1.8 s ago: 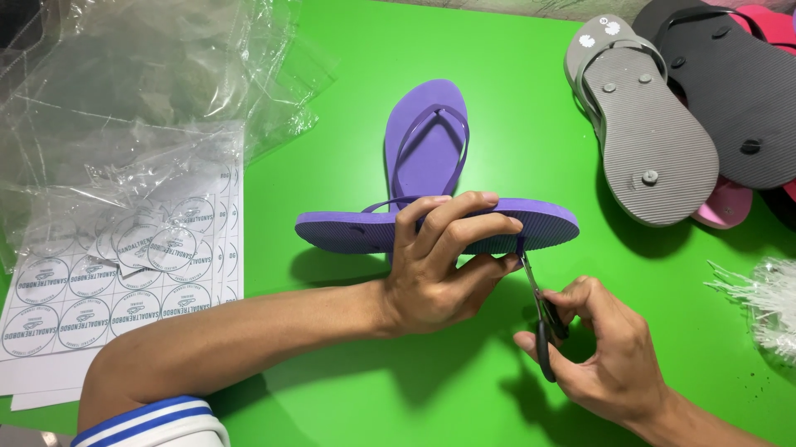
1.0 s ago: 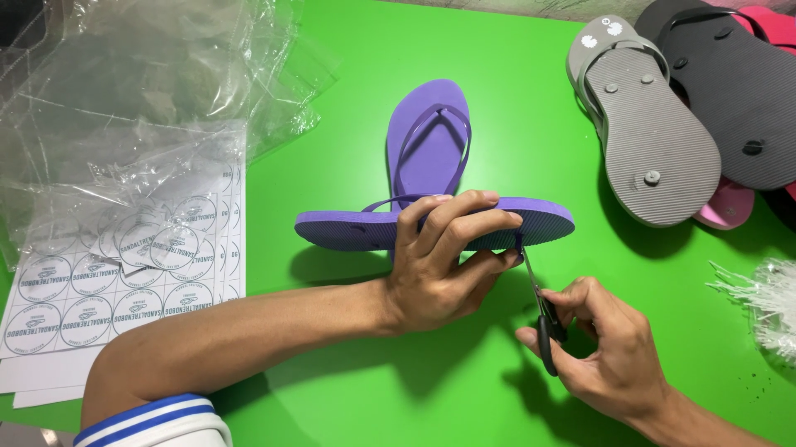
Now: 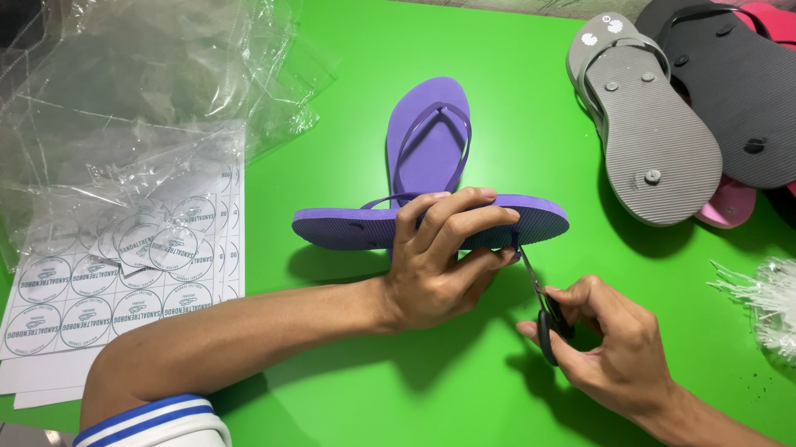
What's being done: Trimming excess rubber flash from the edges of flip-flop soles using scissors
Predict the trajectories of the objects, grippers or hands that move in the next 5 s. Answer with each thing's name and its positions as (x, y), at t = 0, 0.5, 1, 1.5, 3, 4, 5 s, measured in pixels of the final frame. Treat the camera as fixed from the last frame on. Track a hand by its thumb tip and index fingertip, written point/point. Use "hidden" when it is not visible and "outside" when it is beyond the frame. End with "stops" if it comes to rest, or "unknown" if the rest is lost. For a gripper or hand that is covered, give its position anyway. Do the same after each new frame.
purple flip-flop: (430, 223) (429, 225) (429, 227) (477, 232) (570, 323) (542, 352) (527, 362)
purple flip-flop: (427, 163) (434, 158) (430, 157) (446, 164) stops
black-handled scissors: (544, 303) (565, 296) (572, 282) (572, 285) (600, 287) (571, 281) (573, 271)
left hand: (509, 246)/(501, 256) (518, 247)/(509, 245) (499, 230)/(520, 179) (473, 259)/(484, 215) (512, 231)/(518, 231) (505, 249)/(515, 254) (510, 256)/(506, 273)
right hand: (526, 329)/(553, 304) (545, 322)/(565, 288) (551, 307)/(575, 273) (551, 311)/(578, 270) (591, 324)/(600, 292) (584, 291)/(584, 274) (583, 279)/(575, 271)

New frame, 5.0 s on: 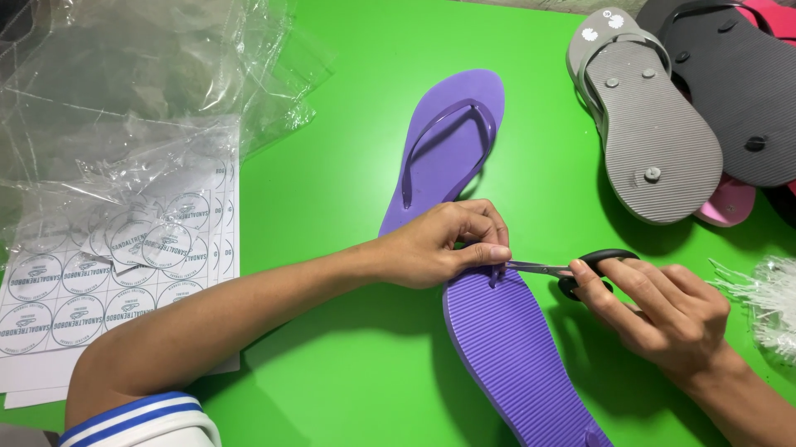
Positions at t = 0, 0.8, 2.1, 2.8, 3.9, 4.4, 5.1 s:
black-handled scissors: (570, 271) (572, 270) (573, 272) (549, 281) (562, 273) stops
right hand: (580, 278)/(572, 270) (575, 266)/(577, 277) (568, 261)/(577, 276) (562, 302)/(555, 278) (577, 272)/(567, 276) (566, 263)/(572, 278) (557, 260)/(574, 282)

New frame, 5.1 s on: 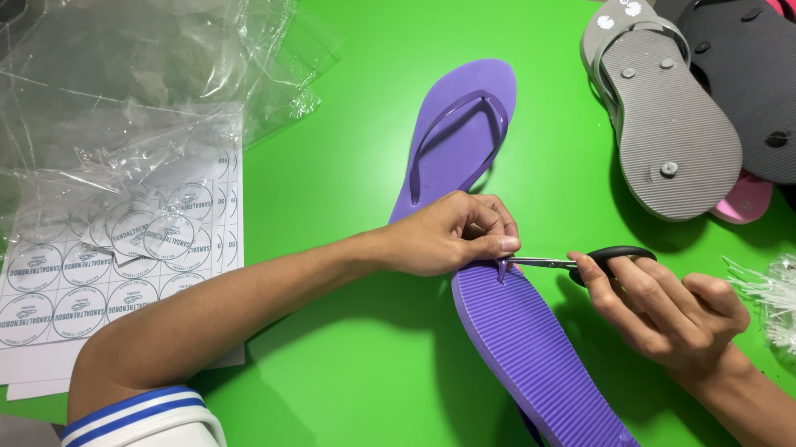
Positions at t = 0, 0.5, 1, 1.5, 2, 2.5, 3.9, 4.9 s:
purple flip-flop: (537, 355) (537, 356) (538, 356) (539, 356) (543, 347) (566, 332) (590, 357) (589, 358)
black-handled scissors: (580, 264) (576, 266) (580, 266) (582, 265) (588, 258) (569, 304) (578, 325) (577, 324)
left hand: (518, 246)/(505, 267) (517, 247)/(509, 266) (517, 246)/(507, 267) (517, 247)/(511, 268) (514, 242)/(509, 252) (507, 237)/(503, 242) (517, 278)/(509, 278) (517, 283)/(506, 282)
right hand: (571, 252)/(588, 275) (586, 266)/(578, 267) (583, 263)/(585, 271) (577, 255)/(589, 272) (591, 271)/(607, 250) (555, 335)/(581, 297) (595, 357)/(592, 315) (595, 358)/(585, 319)

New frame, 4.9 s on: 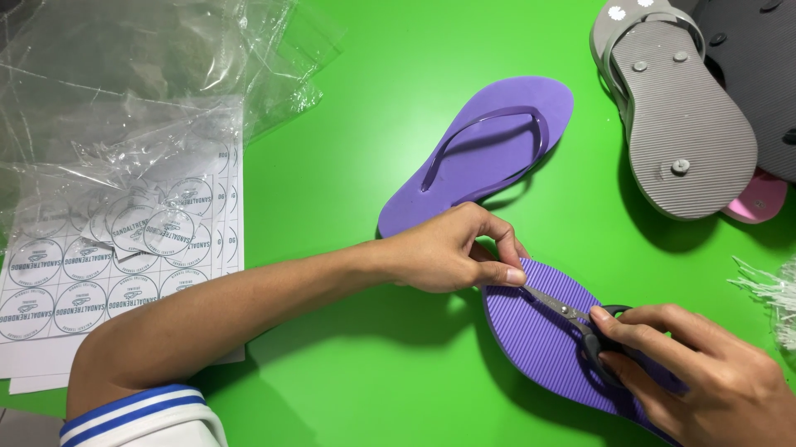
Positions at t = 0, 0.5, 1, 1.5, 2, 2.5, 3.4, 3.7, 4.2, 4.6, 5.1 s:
purple flip-flop: (597, 358) (599, 355) (599, 355) (602, 358) (602, 359) (602, 357) (603, 358) (605, 362) (612, 366) (612, 359) (611, 360)
black-handled scissors: (585, 323) (585, 319) (584, 320) (585, 321) (585, 319) (586, 320) (593, 316) (586, 321) (586, 322) (590, 309) (597, 283)
left hand: (524, 280)/(512, 279) (524, 277)/(515, 276) (526, 275)/(514, 275) (525, 279)/(515, 278) (526, 278)/(515, 280) (527, 275)/(517, 277) (528, 275)/(519, 273) (528, 276)/(521, 274) (529, 278)/(519, 276) (533, 267)/(523, 269) (537, 286)/(530, 272)
right hand: (602, 358)/(593, 318) (603, 351)/(602, 312) (603, 355)/(602, 317) (601, 354)/(595, 319) (609, 344)/(601, 313) (602, 353)/(604, 313) (607, 345)/(613, 319) (605, 354)/(604, 317) (605, 356)/(599, 323) (603, 336)/(607, 299) (604, 311)/(611, 282)

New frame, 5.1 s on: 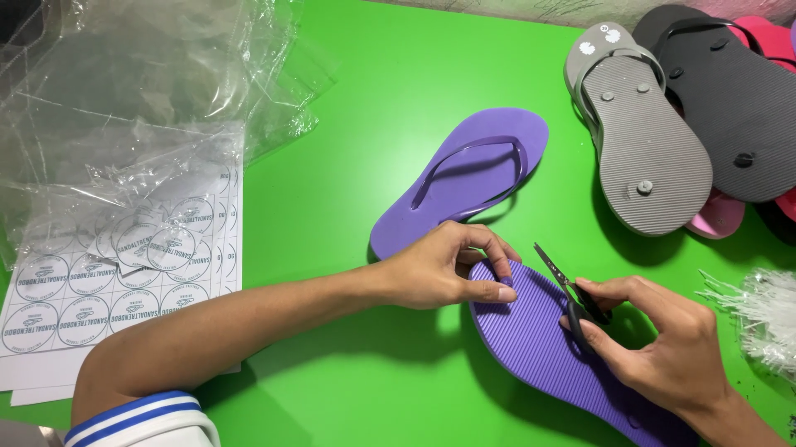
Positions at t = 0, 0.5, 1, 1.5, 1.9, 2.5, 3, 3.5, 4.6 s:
purple flip-flop: (580, 364) (508, 348) (519, 358) (501, 344) (499, 347) (511, 319) (564, 298) (534, 221) (525, 220)
purple flip-flop: (456, 184) (456, 184) (456, 184) (456, 184) (456, 184) (456, 184) (459, 199) (440, 207) (440, 207)
black-handled scissors: (571, 294) (579, 326) (597, 285) (590, 288) (588, 290) (561, 289) (648, 276) (625, 256) (587, 294)
left hand: (513, 297)/(507, 284) (503, 254)/(516, 241) (510, 271)/(529, 261) (499, 247)/(526, 230) (499, 247)/(513, 237) (497, 219)/(497, 207) (545, 323)/(505, 184) (517, 268)/(519, 231) (524, 301)/(528, 249)
right hand: (578, 321)/(583, 294) (574, 369)/(572, 306) (592, 318)/(586, 280) (584, 326)/(575, 276) (578, 324)/(573, 276) (547, 329)/(553, 277) (611, 313)/(632, 267) (603, 278)/(610, 237) (553, 328)/(580, 278)

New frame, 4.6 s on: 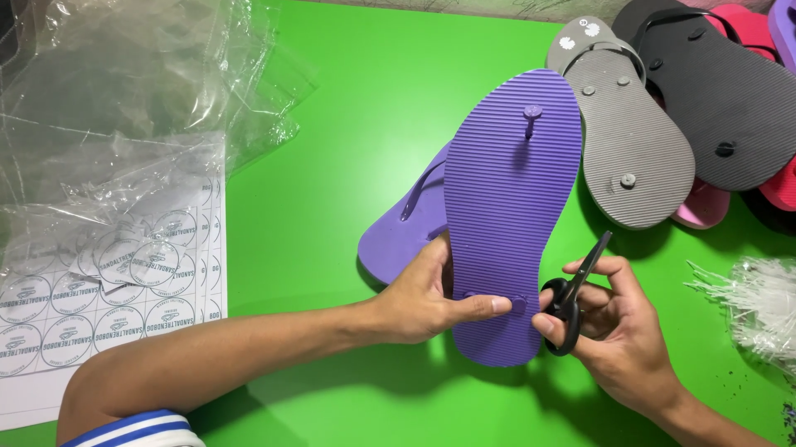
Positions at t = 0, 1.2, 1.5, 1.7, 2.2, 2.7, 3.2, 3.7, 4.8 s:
purple flip-flop: (505, 221) (492, 201) (496, 199) (506, 203) (507, 215) (509, 214) (513, 215) (507, 214) (492, 206)
black-handled scissors: (573, 292) (565, 337) (567, 339) (571, 343) (559, 341) (568, 340) (574, 339) (569, 332) (570, 342)
left hand: (506, 304)/(510, 250) (501, 284)/(490, 229) (501, 285)/(492, 226) (503, 289)/(493, 235) (500, 299)/(502, 257) (498, 300)/(497, 252) (501, 302)/(496, 248) (499, 305)/(502, 253) (501, 292)/(490, 235)
right hand: (542, 327)/(566, 276) (560, 362)/(573, 342) (563, 363)/(578, 345) (565, 370)/(593, 350) (551, 378)/(580, 344) (556, 375)/(579, 354) (572, 377)/(581, 353) (572, 363)/(576, 338) (562, 376)/(585, 348)

